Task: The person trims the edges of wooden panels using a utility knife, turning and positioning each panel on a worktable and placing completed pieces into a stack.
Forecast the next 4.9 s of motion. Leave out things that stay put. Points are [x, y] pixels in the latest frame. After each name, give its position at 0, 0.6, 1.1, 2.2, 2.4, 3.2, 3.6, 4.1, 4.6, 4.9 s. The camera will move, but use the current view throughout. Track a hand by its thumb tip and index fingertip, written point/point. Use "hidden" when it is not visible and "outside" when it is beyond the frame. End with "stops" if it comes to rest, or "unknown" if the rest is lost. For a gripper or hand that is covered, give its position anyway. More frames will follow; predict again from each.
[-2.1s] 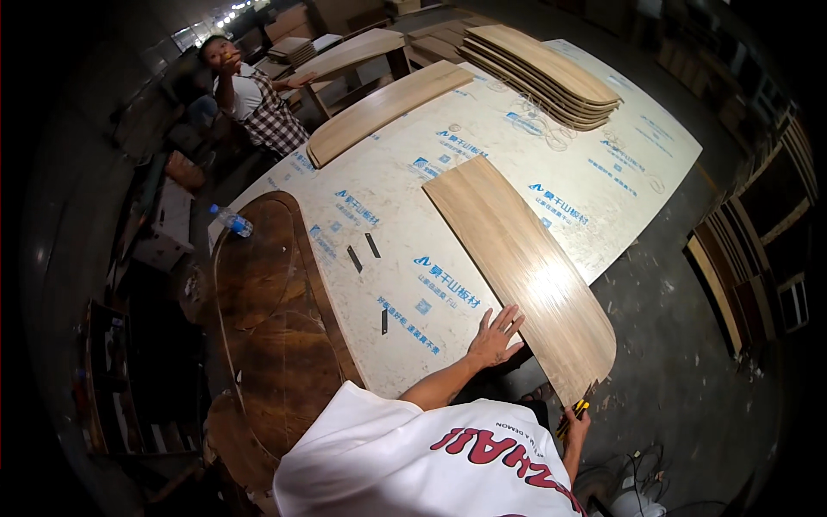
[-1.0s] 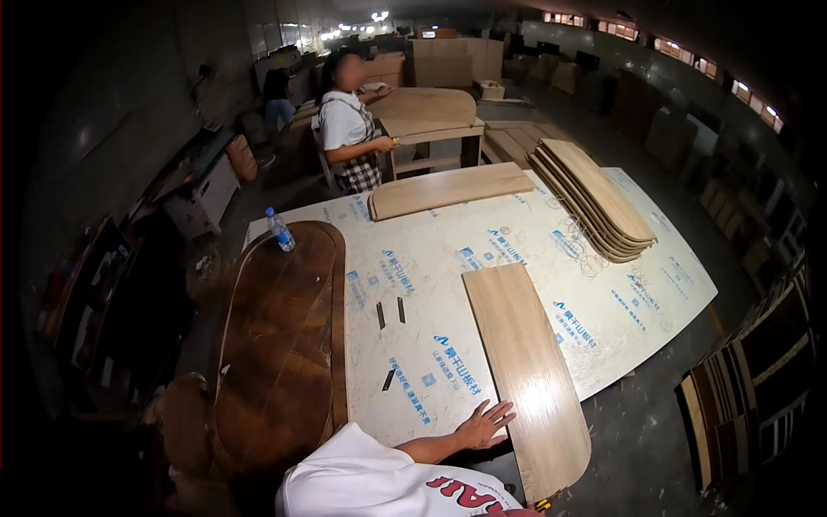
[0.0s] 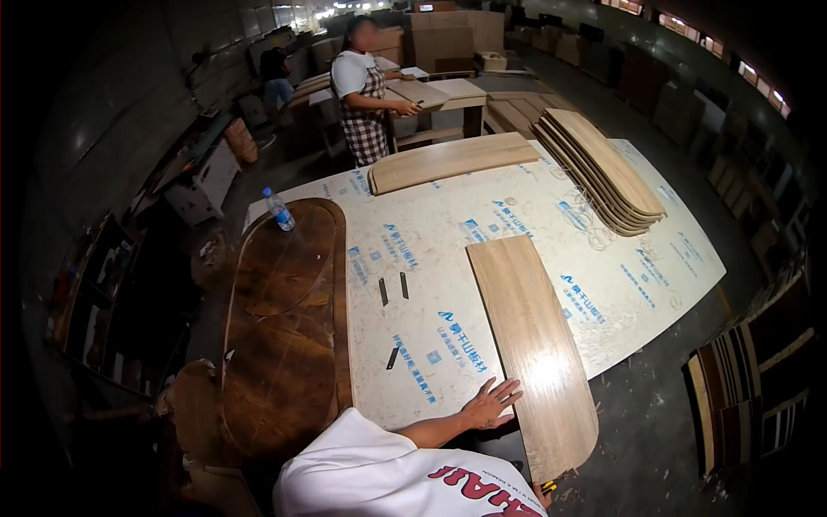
light wooden panel with a rounded corner: [532, 346] [532, 346] [532, 346] [532, 346] [532, 346] [532, 346] [532, 346] [534, 365] stops
yellow and black utility knife: [548, 487] [547, 488] [558, 485] [538, 511] [531, 516] outside outside [530, 491] stops
right hand: [534, 480]/[537, 481] [534, 482]/[538, 482] [548, 483]/[546, 486] [543, 508]/[542, 499] [536, 514]/[535, 505] outside outside [516, 497]/[535, 495] stops

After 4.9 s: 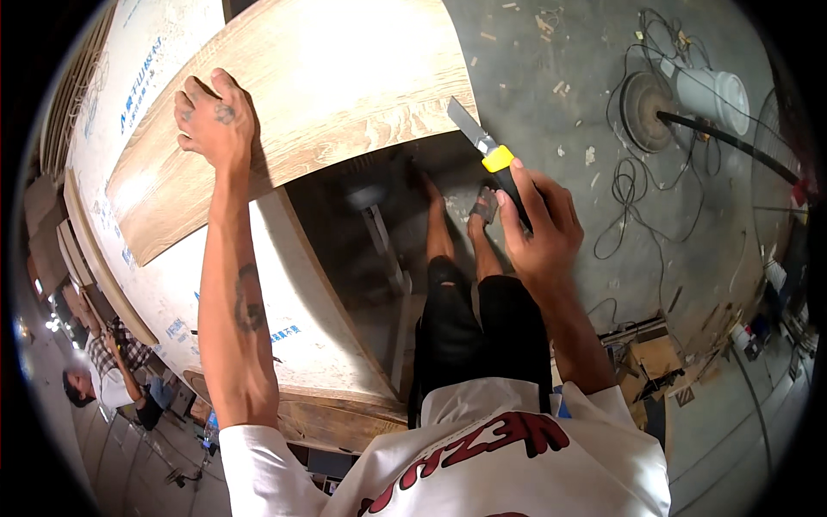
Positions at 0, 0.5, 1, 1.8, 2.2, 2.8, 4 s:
light wooden panel with a rounded corner: [274, 106] [276, 106] [278, 111] [272, 126] [274, 141] [290, 141] [235, 146]
yellow and black utility knife: [500, 164] [506, 149] [499, 112] [473, 5] outside outside [138, 140]
left hand: [223, 71]/[194, 80] [226, 69]/[196, 75] [229, 69]/[195, 74] [233, 74]/[197, 82] [232, 83]/[198, 84] [212, 117]/[199, 135] [241, 95]/[235, 112]
right hand: [506, 194]/[516, 164] [509, 183]/[517, 150] [510, 145]/[511, 110] [503, 27]/outside outside outside [143, 128]/[134, 133]

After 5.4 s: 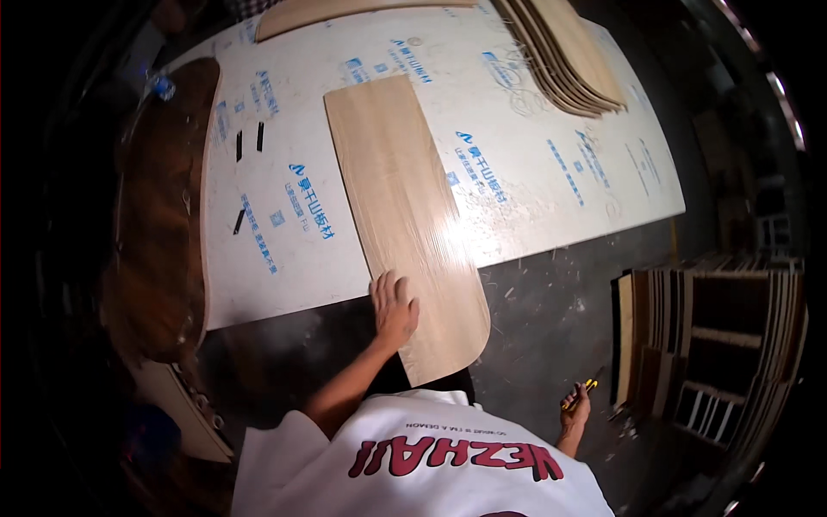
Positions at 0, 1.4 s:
light wooden panel with a rounded corner: [407, 220] [406, 245]
yellow and black utility knife: [581, 392] [486, 328]
left hand: [415, 302]/[401, 278] [388, 323]/[388, 327]
right hand: [580, 382]/[574, 385] [473, 334]/[472, 327]

